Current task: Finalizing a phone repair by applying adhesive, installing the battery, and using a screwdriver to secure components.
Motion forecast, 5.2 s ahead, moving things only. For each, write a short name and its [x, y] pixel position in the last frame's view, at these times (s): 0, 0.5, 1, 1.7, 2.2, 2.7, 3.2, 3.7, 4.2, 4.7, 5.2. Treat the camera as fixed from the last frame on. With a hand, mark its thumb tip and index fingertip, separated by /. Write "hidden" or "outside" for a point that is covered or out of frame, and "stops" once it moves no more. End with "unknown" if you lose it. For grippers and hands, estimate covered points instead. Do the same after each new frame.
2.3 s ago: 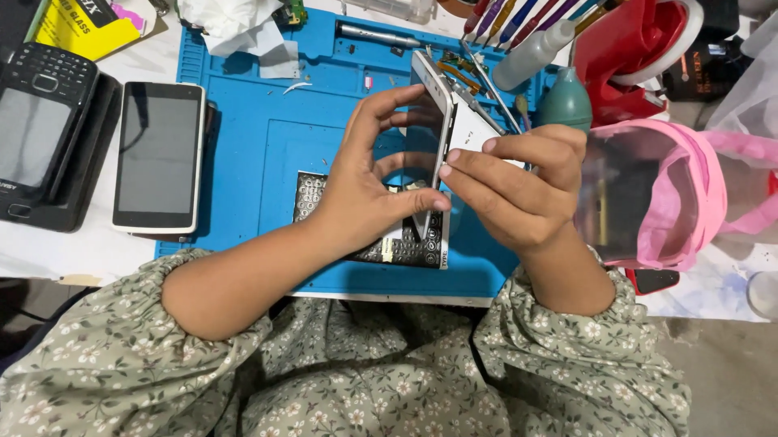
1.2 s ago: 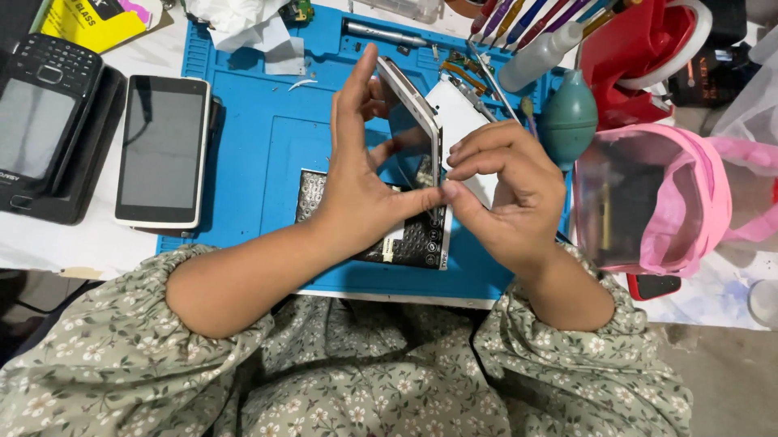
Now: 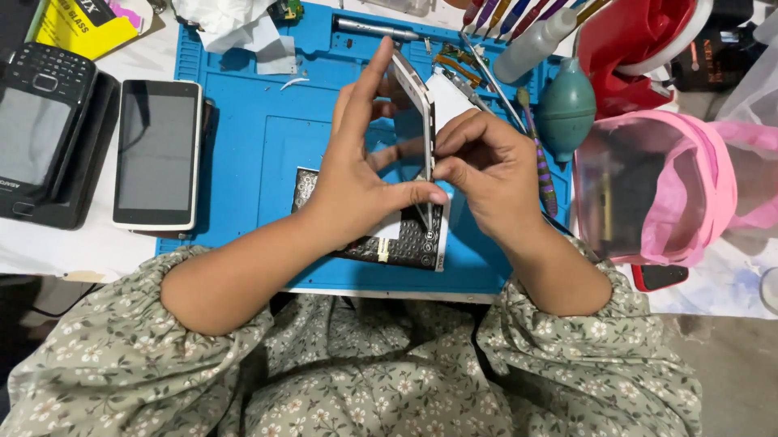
LG smartphone with exposed battery: [416, 131] [411, 135] [411, 133] [362, 97] [368, 103] [370, 104] [371, 106] [375, 111] [407, 155] stops
gray precision screwdriver: [478, 101] [478, 101] [478, 101] [484, 105] [497, 102] [517, 96] [491, 113] [496, 105] [511, 105] [515, 107] [521, 122]
left hand: [444, 190]/[380, 49] [437, 190]/[381, 49] [422, 164]/[382, 44] [310, 71]/[377, 67] [315, 74]/[389, 65] [321, 76]/[391, 69] [325, 79]/[391, 69] [380, 113]/[329, 32] [429, 165]/[440, 151] [430, 165]/[426, 165] [426, 159]/[419, 160]
right hand: [436, 165]/[444, 154] [428, 161]/[436, 158] [464, 128]/[458, 125] [492, 115]/[496, 102] [490, 105]/[496, 93] [527, 82]/[548, 69] [467, 127]/[497, 73] [473, 110]/[520, 61] [496, 108]/[542, 54] [489, 110]/[546, 58] [493, 122]/[564, 76]

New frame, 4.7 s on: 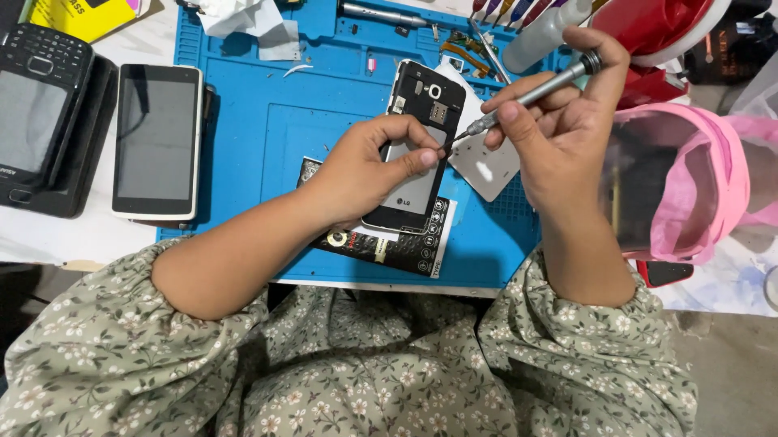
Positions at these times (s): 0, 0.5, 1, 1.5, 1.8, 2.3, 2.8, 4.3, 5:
LG smartphone with exposed battery: [416, 146] [417, 144] [414, 144] [412, 140] [415, 142] [411, 142] [409, 140] [418, 76] [424, 80]
gray precision screwdriver: [532, 96] [538, 112] [536, 135] [547, 112] [539, 111] [535, 113] [525, 115] [489, 114] [474, 112]
left hand: [438, 157]/[434, 157] [434, 150]/[427, 151] [435, 145]/[433, 143] [421, 147]/[376, 34] [418, 153]/[386, 40] [418, 148]/[380, 49] [417, 142]/[377, 53] [393, 125]/[410, 53] [361, 139]/[428, 61]
right hand: [502, 100]/[564, 45] [508, 112]/[585, 64] [497, 134]/[607, 103] [516, 108]/[614, 77] [504, 110]/[594, 74] [497, 112]/[584, 86] [492, 118]/[570, 93] [481, 121]/[496, 118] [483, 112]/[482, 112]

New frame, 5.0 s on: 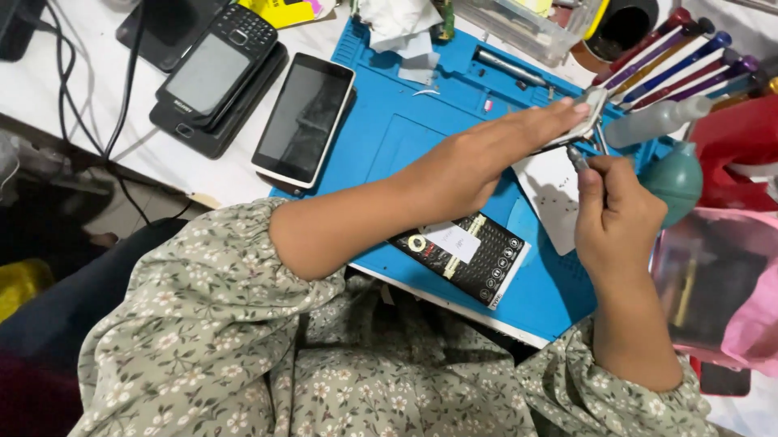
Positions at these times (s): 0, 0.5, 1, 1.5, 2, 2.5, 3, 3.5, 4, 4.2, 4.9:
LG smartphone with exposed battery: [562, 131] [567, 134] [570, 134] [571, 141] [574, 147] [533, 114] [521, 108] [529, 133] [526, 169] stops
gray precision screwdriver: [583, 170] [587, 175] [586, 181] [585, 175] [584, 181] [627, 206] [619, 231] [629, 223] [603, 209] [601, 211] [593, 216]
left hand: [479, 165]/[579, 118] [480, 165]/[583, 123] [494, 158]/[580, 121] [503, 157]/[585, 131] [498, 159]/[589, 135] [503, 138]/[547, 84] [503, 132]/[527, 72] [518, 146]/[549, 89] [544, 188]/[550, 178] [545, 186]/[552, 175] [542, 175]/[530, 183]
right hand: [591, 172]/[586, 172] [579, 173]/[589, 174] [578, 176]/[589, 170] [587, 175]/[583, 182] [577, 178]/[579, 185] [607, 203]/[605, 190] [603, 229]/[590, 211] [614, 221]/[605, 204] [582, 205]/[578, 185] [577, 207]/[574, 186] [569, 209]/[564, 188]

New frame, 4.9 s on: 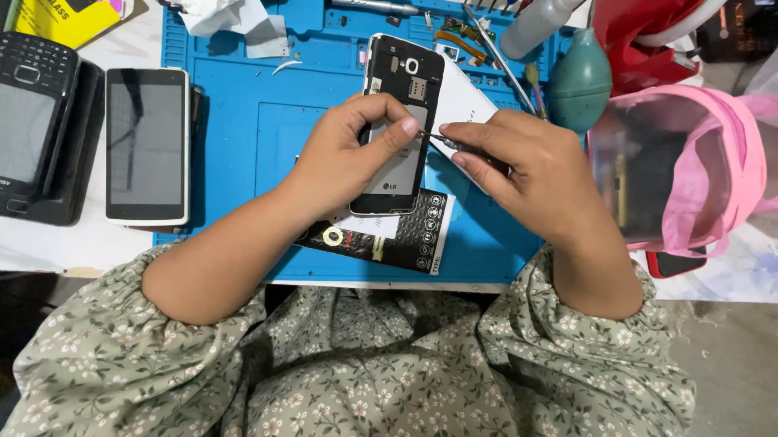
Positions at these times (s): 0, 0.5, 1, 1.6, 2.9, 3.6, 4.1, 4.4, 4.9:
LG smartphone with exposed battery: [396, 124] [391, 124] [389, 113] [390, 114] [397, 125] [411, 132] [401, 125] [399, 129] [393, 131]
gray precision screwdriver: [484, 155] [485, 151] [538, 191] [530, 190] [491, 163] [490, 165] [501, 145] [468, 121] [447, 116]
left hand: [417, 126]/[410, 138] [422, 137]/[415, 125] [400, 126]/[414, 105] [402, 125]/[417, 104] [425, 144]/[420, 147] [424, 142]/[420, 147] [412, 131]/[367, 23] [393, 139]/[362, 23] [390, 145]/[362, 27]
right hand: [457, 155]/[446, 134] [468, 154]/[457, 133] [520, 197]/[505, 183] [516, 195]/[500, 183] [473, 164]/[460, 144] [472, 162]/[458, 145] [479, 145]/[483, 121] [473, 110]/[474, 112] [456, 100]/[456, 107]

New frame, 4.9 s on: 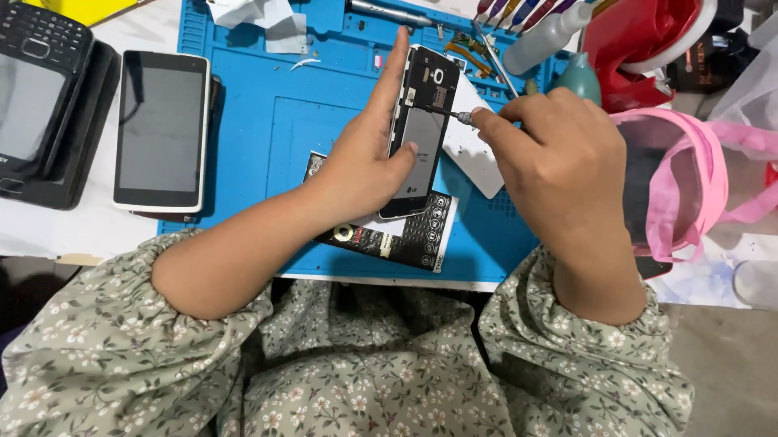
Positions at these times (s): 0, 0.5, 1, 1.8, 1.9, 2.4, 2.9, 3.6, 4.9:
gray precision screwdriver: [474, 120] [476, 122] [482, 125] [481, 125] [468, 121] [485, 129] [467, 124] [504, 171] [499, 171]
left hand: [413, 145]/[403, 33] [413, 144]/[406, 34] [413, 146]/[408, 37] [414, 146]/[407, 37] [413, 146]/[408, 37] [415, 148]/[413, 39] [415, 148]/[416, 41] [414, 147]/[411, 37] [446, 153]/[450, 134]
right hand: [484, 105]/[484, 112] [491, 113]/[504, 132] [478, 119]/[502, 126] [467, 141]/[493, 112] [471, 126]/[496, 121] [468, 134]/[491, 115] [475, 129]/[501, 135] [499, 177]/[493, 161] [480, 169]/[475, 145]

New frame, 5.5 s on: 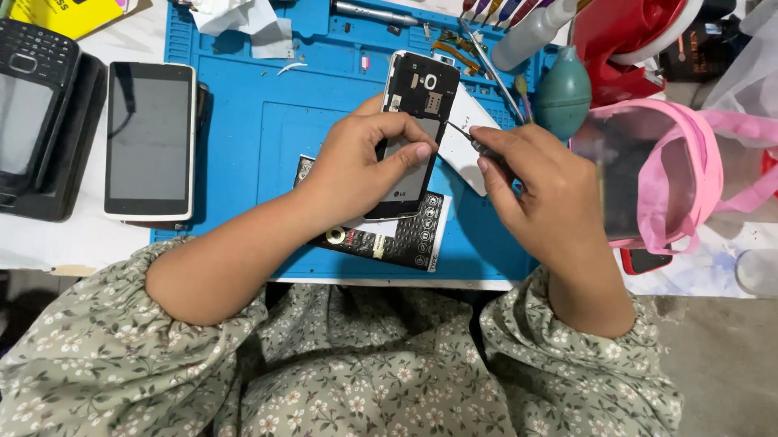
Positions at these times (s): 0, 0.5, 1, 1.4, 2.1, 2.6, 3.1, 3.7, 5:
gray precision screwdriver: [496, 158] [490, 169] [486, 171] [481, 172] [483, 174] [487, 176] [490, 175] [496, 167] [487, 166]
left hand: [427, 147]/[431, 150] [426, 140]/[430, 139] [425, 138]/[429, 137] [425, 136]/[427, 138] [425, 139]/[428, 142] [429, 139]/[433, 143] [429, 139]/[434, 143] [425, 134]/[433, 137] [408, 113]/[410, 121]
right hand: [484, 155]/[473, 133] [471, 168]/[465, 142] [468, 170]/[460, 143] [467, 171]/[457, 144] [471, 171]/[459, 147] [476, 171]/[460, 152] [477, 168]/[464, 147] [487, 166]/[481, 147] [477, 162]/[475, 154]

